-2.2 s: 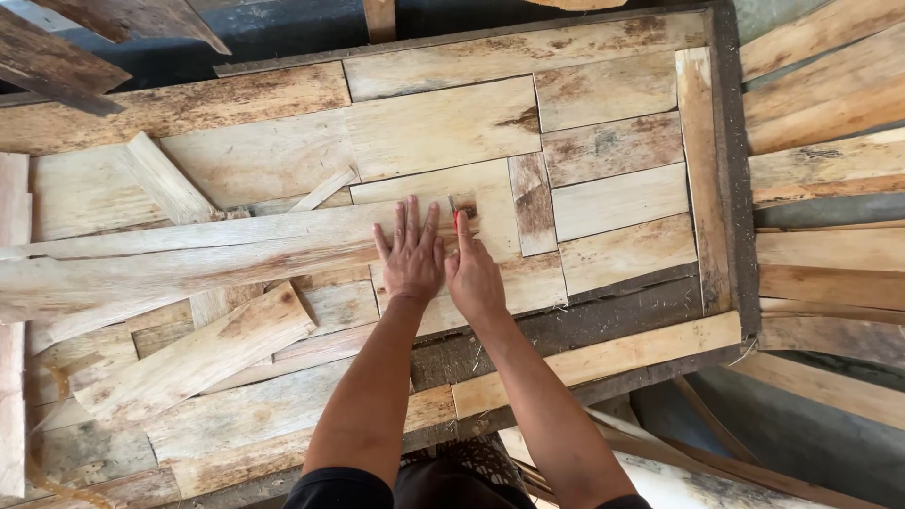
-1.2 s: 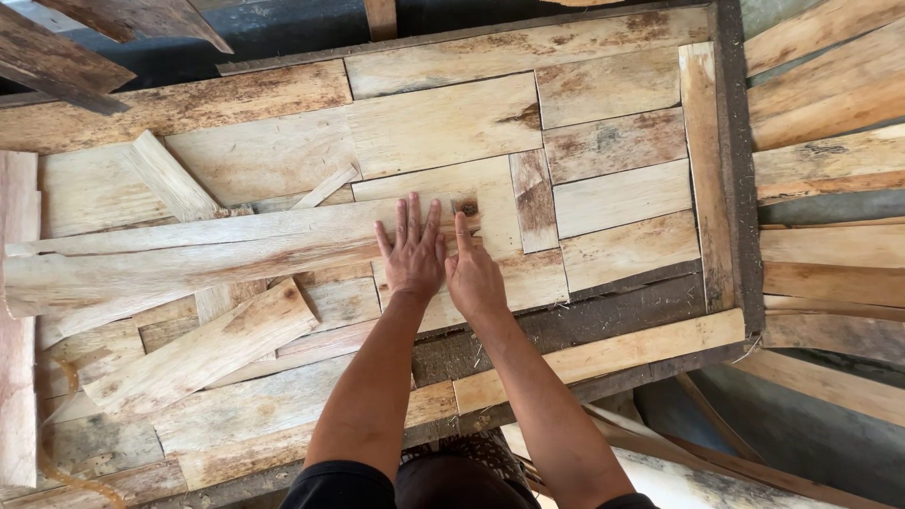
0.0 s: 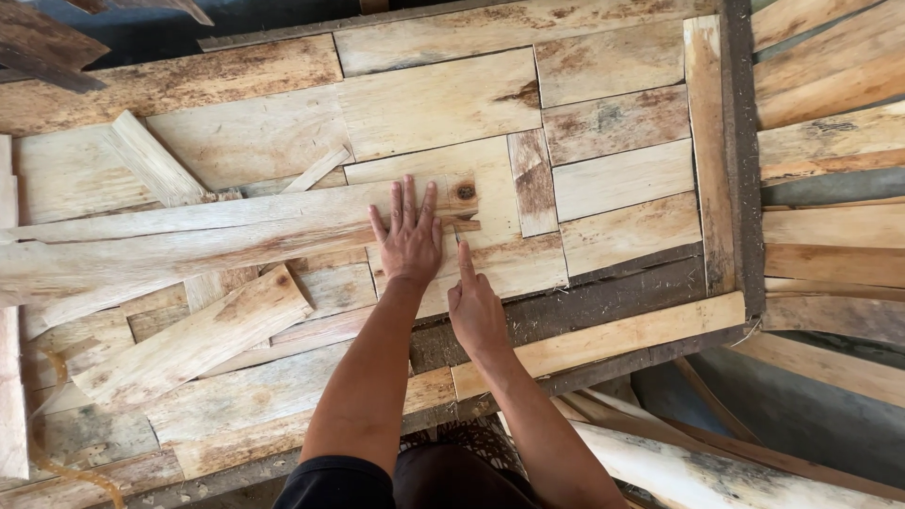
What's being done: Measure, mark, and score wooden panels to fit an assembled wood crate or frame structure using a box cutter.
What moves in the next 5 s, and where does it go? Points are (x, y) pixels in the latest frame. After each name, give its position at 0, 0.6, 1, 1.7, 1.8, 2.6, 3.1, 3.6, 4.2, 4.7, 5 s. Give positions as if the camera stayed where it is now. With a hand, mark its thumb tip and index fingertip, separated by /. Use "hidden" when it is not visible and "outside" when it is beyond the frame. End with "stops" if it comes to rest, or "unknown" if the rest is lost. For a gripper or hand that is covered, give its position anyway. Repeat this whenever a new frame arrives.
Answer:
red box cutter: (460, 245) (464, 223) (454, 204) (456, 227) (458, 241) (454, 200) (455, 209) (457, 244) (462, 252) (454, 199) (451, 201)
right hand: (455, 287)/(469, 239) (461, 251)/(476, 206) (452, 233)/(466, 188) (446, 260)/(463, 219) (450, 277)/(467, 233) (452, 229)/(466, 184) (447, 243)/(464, 198) (450, 285)/(468, 238) (463, 285)/(475, 241) (452, 225)/(465, 184) (449, 227)/(462, 185)

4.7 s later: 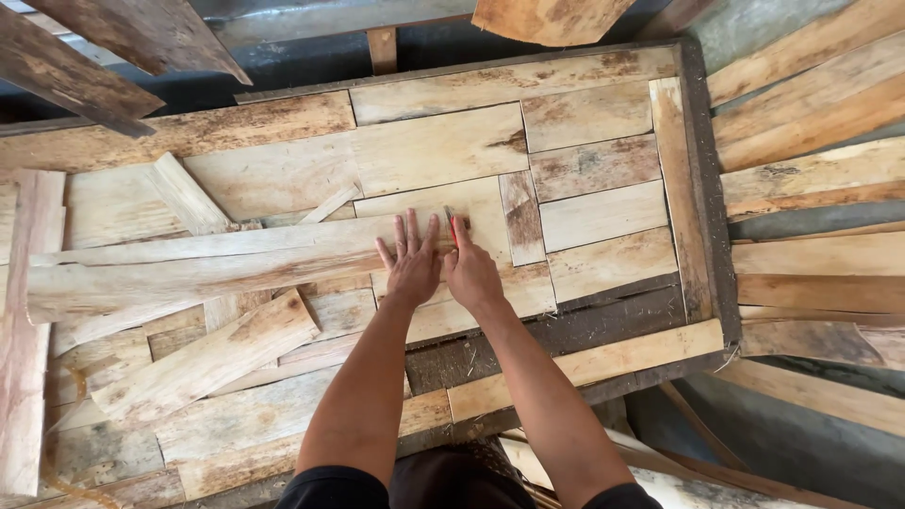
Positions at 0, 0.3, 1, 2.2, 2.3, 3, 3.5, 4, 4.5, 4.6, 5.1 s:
red box cutter: (454, 229) (450, 230) (452, 271) (450, 230) (451, 239) (494, 249) (499, 263) stops
right hand: (452, 251)/(463, 215) (449, 254)/(461, 216) (446, 307)/(461, 269) (442, 257)/(460, 221) (442, 268)/(459, 231) (487, 265)/(500, 242) (458, 252)/(477, 224) (460, 242)/(473, 226) (453, 249)/(469, 231) (452, 250)/(469, 231) (446, 249)/(459, 239)

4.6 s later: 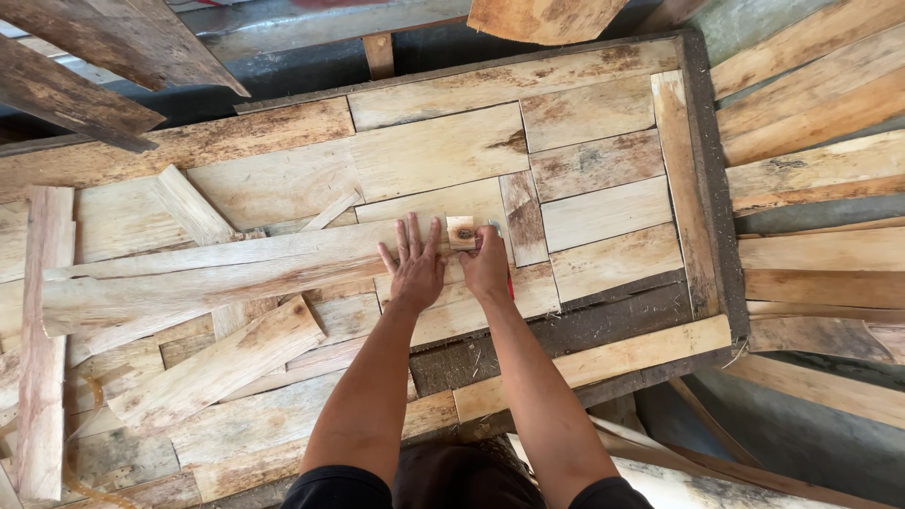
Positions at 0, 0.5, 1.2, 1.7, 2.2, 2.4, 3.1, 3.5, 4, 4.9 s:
red box cutter: (508, 273) (508, 273) (508, 273) (508, 273) (508, 273) (508, 263) (463, 273) (461, 274) (460, 285) (491, 278)
small veneer offcut with dark knot: (461, 232) (459, 234) (458, 240) (480, 298) hidden hidden hidden hidden hidden hidden
right hand: (459, 253)/(476, 234) (453, 252)/(465, 242) (459, 250)/(466, 245) (471, 317)/(471, 298) (476, 357)/(477, 347) (494, 277)/(518, 253) (459, 298)/(474, 259) (464, 309)/(466, 264) (459, 317)/(468, 276) (485, 293)/(496, 263)

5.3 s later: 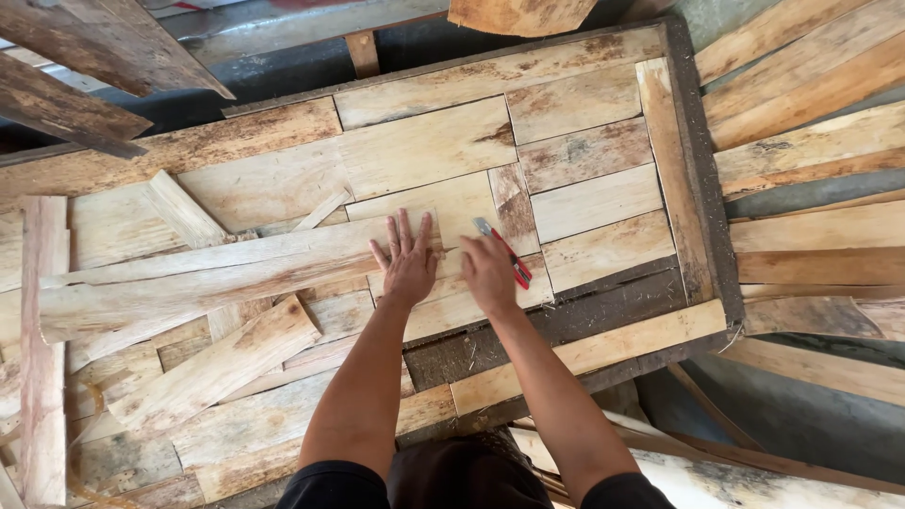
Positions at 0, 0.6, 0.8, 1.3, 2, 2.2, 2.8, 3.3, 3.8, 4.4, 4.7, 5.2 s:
long pale split veneer strip: (243, 273) (241, 275) (241, 274) (251, 271) (251, 271) (251, 271) (251, 271) (256, 271) (257, 271) (380, 345) (459, 361) (494, 351)
left hand: (435, 254)/(427, 213) (434, 255)/(425, 215) (435, 256)/(426, 216) (415, 295)/(400, 267) (419, 331)/(395, 300) (421, 332)/(395, 299) (423, 335)/(395, 301) (407, 332)/(394, 305) (350, 300)/(335, 281) (442, 358)/(448, 293) (513, 376)/(510, 316) (544, 365)/(541, 312)
right hand: (459, 253)/(460, 239) (470, 263)/(471, 255) (470, 271)/(469, 266) (481, 321)/(489, 298) (500, 309)/(511, 273) (500, 310)/(511, 273) (496, 307)/(509, 272) (369, 289)/(354, 239) (354, 285)/(324, 224) (486, 346)/(473, 288) (553, 359)/(576, 297) (634, 323)/(661, 303)

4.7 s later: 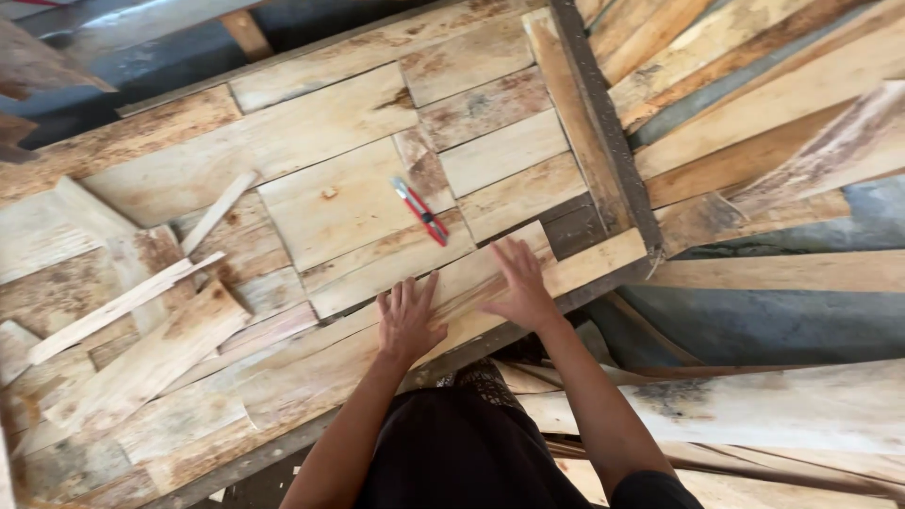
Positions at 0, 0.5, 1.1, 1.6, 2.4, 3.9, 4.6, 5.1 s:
red box cutter: (421, 212) (421, 212) (421, 212) (421, 212) (423, 217) (615, 261) (614, 258) (619, 266)
long pale split veneer strip: (389, 322) (433, 310) (440, 306) (435, 308) (431, 311) (446, 287) stops
left hand: (446, 331)/(433, 272) (479, 317)/(468, 266) (482, 314)/(468, 264) (472, 316)/(461, 267) (463, 312)/(444, 273) (580, 262)/(598, 242) stops
right hand: (480, 308)/(491, 244) (566, 266)/(590, 243) (572, 267)/(589, 249) (574, 265)/(589, 247) (431, 240)/(435, 216) (603, 262)/(605, 262) (603, 259)/(607, 259) (611, 267)/(612, 265)

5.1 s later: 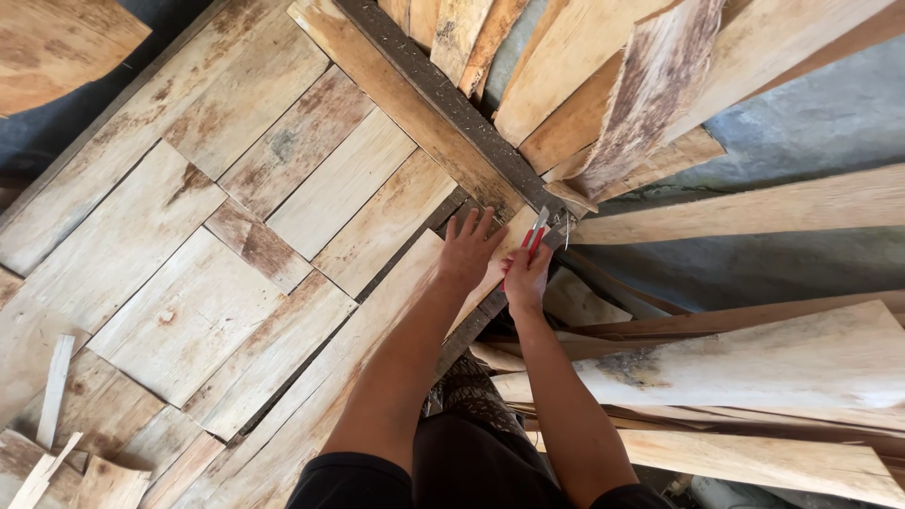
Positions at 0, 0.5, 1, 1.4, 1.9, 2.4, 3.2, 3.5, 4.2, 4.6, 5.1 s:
red box cutter: (536, 239) (521, 239) (515, 235) (512, 231) (512, 229) (513, 225) (502, 236) (501, 243) (519, 255) (539, 247) (544, 253)
left hand: (487, 253)/(505, 227) (482, 267)/(499, 240) (477, 268)/(495, 238) (475, 266)/(495, 235) (474, 265)/(494, 235) (471, 263)/(493, 237) (470, 266)/(491, 236) (471, 263)/(491, 238) (472, 270)/(489, 237) (503, 226)/(492, 199) (484, 206)/(468, 201)
right hand: (526, 245)/(529, 240) (508, 247)/(530, 225) (504, 243)/(525, 219) (499, 241)/(522, 219) (502, 238)/(523, 216) (496, 239)/(521, 219) (490, 245)/(513, 225) (488, 250)/(509, 231) (509, 261)/(524, 240) (525, 255)/(528, 254) (532, 258)/(534, 258)

